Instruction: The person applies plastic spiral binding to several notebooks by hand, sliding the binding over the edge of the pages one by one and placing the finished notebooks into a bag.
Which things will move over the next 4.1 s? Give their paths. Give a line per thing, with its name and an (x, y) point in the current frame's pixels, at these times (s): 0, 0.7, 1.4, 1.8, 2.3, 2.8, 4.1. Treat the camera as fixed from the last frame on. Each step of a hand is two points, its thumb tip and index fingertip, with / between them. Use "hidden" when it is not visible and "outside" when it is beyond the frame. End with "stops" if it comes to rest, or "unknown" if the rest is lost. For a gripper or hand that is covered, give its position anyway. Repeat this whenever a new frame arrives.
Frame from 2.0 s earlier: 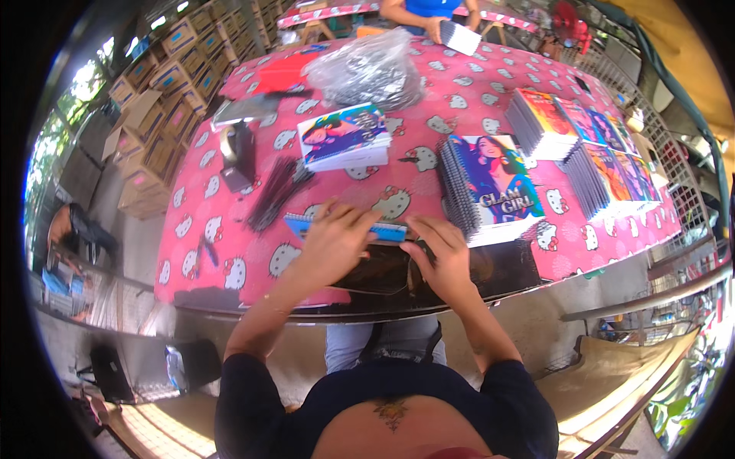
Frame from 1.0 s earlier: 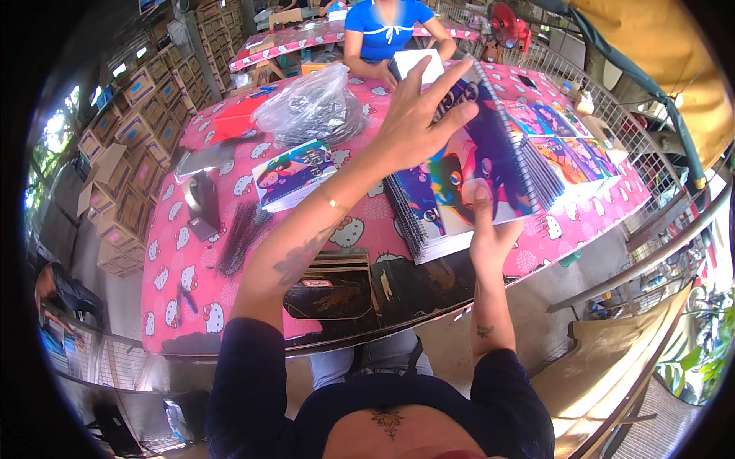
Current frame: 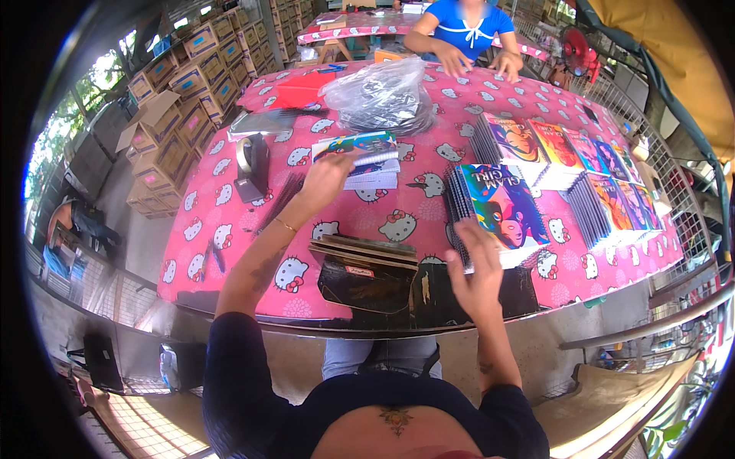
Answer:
Glam Girl notebook: (356, 147) (358, 160) (359, 254) (369, 252) (347, 256) (375, 254) (361, 257)
black spiral binding coil: hidden hidden hidden (290, 211) (288, 234) (285, 251) (281, 247)
left hand: (353, 171)/(356, 158) (349, 153)/(354, 143) (356, 254)/(362, 225) (302, 222)/(295, 207) (301, 247)/(296, 227) (312, 262)/(310, 249) (356, 256)/(324, 212)
right hand: (447, 253)/(460, 226) (419, 232)/(453, 193) (398, 269)/(406, 236) (404, 260)/(413, 236) (420, 251)/(440, 215) (334, 251)/(333, 242) (355, 249)/(350, 241)

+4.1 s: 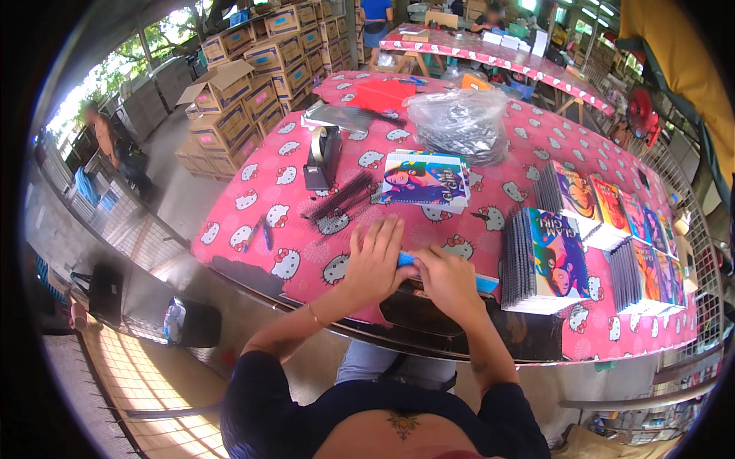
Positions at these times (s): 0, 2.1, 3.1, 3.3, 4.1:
black spiral binding coil: (347, 242) (395, 259) (417, 260) (426, 260) (428, 265)
left hand: (415, 270)/(399, 221) (444, 319)/(447, 280) (456, 307)/(461, 257) (457, 325)/(464, 277) (462, 296)/(464, 287)
right hand: (419, 264)/(415, 255) (462, 295)/(470, 287) (451, 300)/(449, 284) (452, 301)/(451, 283) (477, 293)/(475, 292)

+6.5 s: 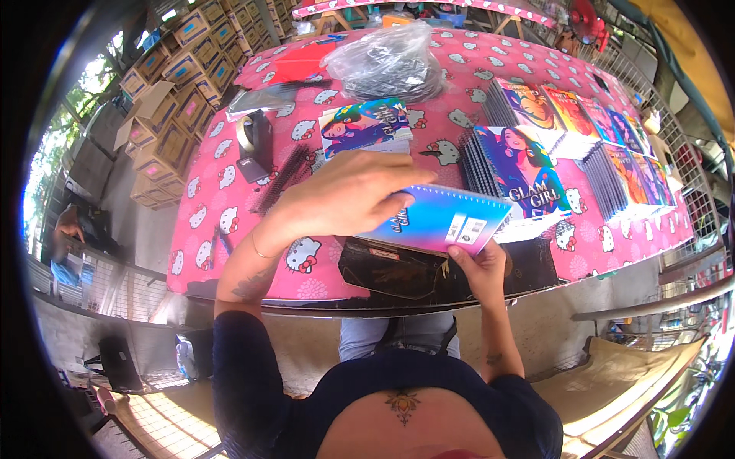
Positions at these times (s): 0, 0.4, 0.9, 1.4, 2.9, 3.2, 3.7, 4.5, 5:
Glam Girl notebook: (436, 218) (420, 225) (402, 230) (410, 226) (399, 228) (400, 231) (398, 223) (403, 229) (394, 230)
black spiral binding coil: hidden hidden hidden (319, 216) (320, 221) (322, 217) (330, 211) (328, 217) (348, 218)
left hand: (407, 199)/(430, 176) (392, 221)/(413, 193) (330, 244)/(341, 215) (337, 212)/(337, 195) (378, 242)/(352, 197) (388, 261)/(370, 208) (400, 250)/(385, 197) (415, 262)/(402, 210) (424, 258)/(404, 205)
right hand: (451, 247)/(458, 226) (430, 253)/(441, 226) (429, 242)/(444, 211) (372, 231)/(370, 212) (405, 234)/(399, 219) (403, 234)/(397, 220) (405, 233)/(397, 205) (423, 234)/(429, 224) (427, 242)/(427, 226)

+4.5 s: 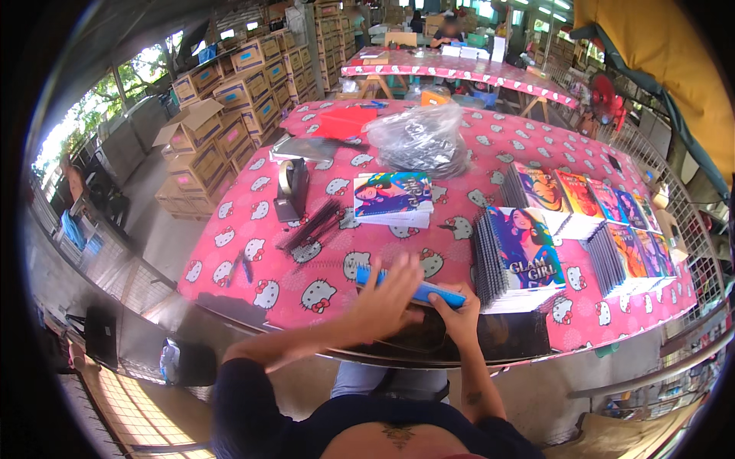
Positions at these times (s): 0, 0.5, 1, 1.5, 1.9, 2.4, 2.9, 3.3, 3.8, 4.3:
Glam Girl notebook: (413, 289) (407, 288) (395, 286) (388, 280) (388, 280) (386, 280) (389, 282) (388, 282) (515, 240) (537, 251)
black spiral binding coil: (350, 266) (369, 270) (384, 274) (383, 271) (384, 271) (384, 272) (385, 273) (386, 275) (494, 237) (558, 248)
left hand: (419, 319)/(416, 272) (428, 317)/(418, 268) (432, 314)/(422, 265) (436, 319)/(429, 270) (424, 299)/(428, 278) (421, 295)/(424, 283) (424, 294)/(424, 285) (423, 297)/(428, 285) (499, 180)/(497, 157) (530, 213)/(533, 188)
right hand: (430, 296)/(437, 288) (432, 303)/(435, 290) (428, 306)/(425, 291) (424, 304)/(423, 289) (432, 301)/(434, 289) (432, 296)/(436, 285) (440, 291)/(437, 287) (436, 300)/(440, 291) (487, 294)/(505, 272) (499, 282)/(518, 258)

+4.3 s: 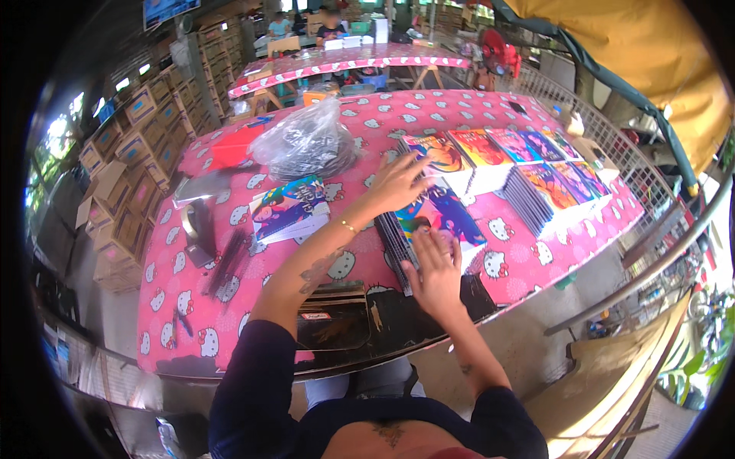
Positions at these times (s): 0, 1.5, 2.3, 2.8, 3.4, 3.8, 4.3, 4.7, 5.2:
Glam Girl notebook: (289, 205) (315, 298) (321, 307) (308, 295) stops
black spiral binding coil: hidden hidden (220, 263) (204, 283) (249, 323) (251, 317) (241, 311) (235, 303) (248, 297)
left hand: (426, 183)/(423, 158) (302, 306)/(296, 277) (238, 261)/(233, 254) (214, 302)/(212, 287) (268, 304)/(264, 292) (267, 300)/(263, 291) (274, 302)/(269, 289) (273, 301)/(269, 285) (308, 314)/(273, 281)
right hand: (411, 261)/(423, 232) (351, 314)/(358, 283) (358, 311)/(361, 293) (341, 302)/(353, 269) (281, 295)/(280, 287) (278, 295)/(280, 289) (283, 298)/(280, 291) (292, 294)/(287, 286) (293, 293)/(289, 286)

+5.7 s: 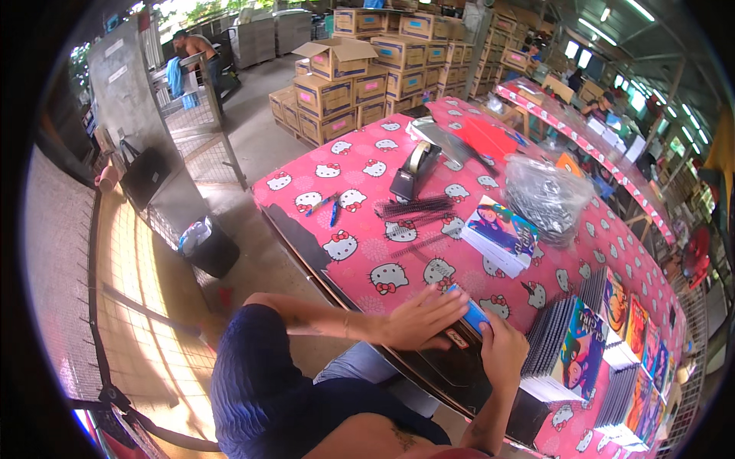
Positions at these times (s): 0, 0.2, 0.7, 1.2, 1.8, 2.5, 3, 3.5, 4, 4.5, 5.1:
Glam Girl notebook: (473, 316) (476, 319) (475, 324) (472, 327) (465, 326) (458, 318) (459, 313) (458, 314) (459, 317) stops
black spiral binding coil: (421, 283) (425, 282) (434, 279) (436, 282) (445, 291) (456, 303) (461, 304) (454, 296) (454, 299) stops
left hand: (452, 340)/(467, 296) (446, 348)/(465, 306) (442, 347)/(468, 304) (466, 331)/(479, 304) (465, 350)/(490, 306) (463, 372)/(485, 328) (464, 382)/(488, 339) (478, 346)/(492, 330) (480, 347)/(490, 336) (482, 355)/(489, 345) (484, 351)/(489, 341)
right hand: (484, 323)/(486, 310) (480, 326)/(483, 311) (470, 326)/(480, 312) (483, 347)/(499, 332) (474, 343)/(480, 337) (472, 347)/(475, 333) (470, 345)/(472, 334) (486, 353)/(493, 344) (489, 351)/(497, 343) (491, 360)/(496, 354) (495, 358)/(499, 357)

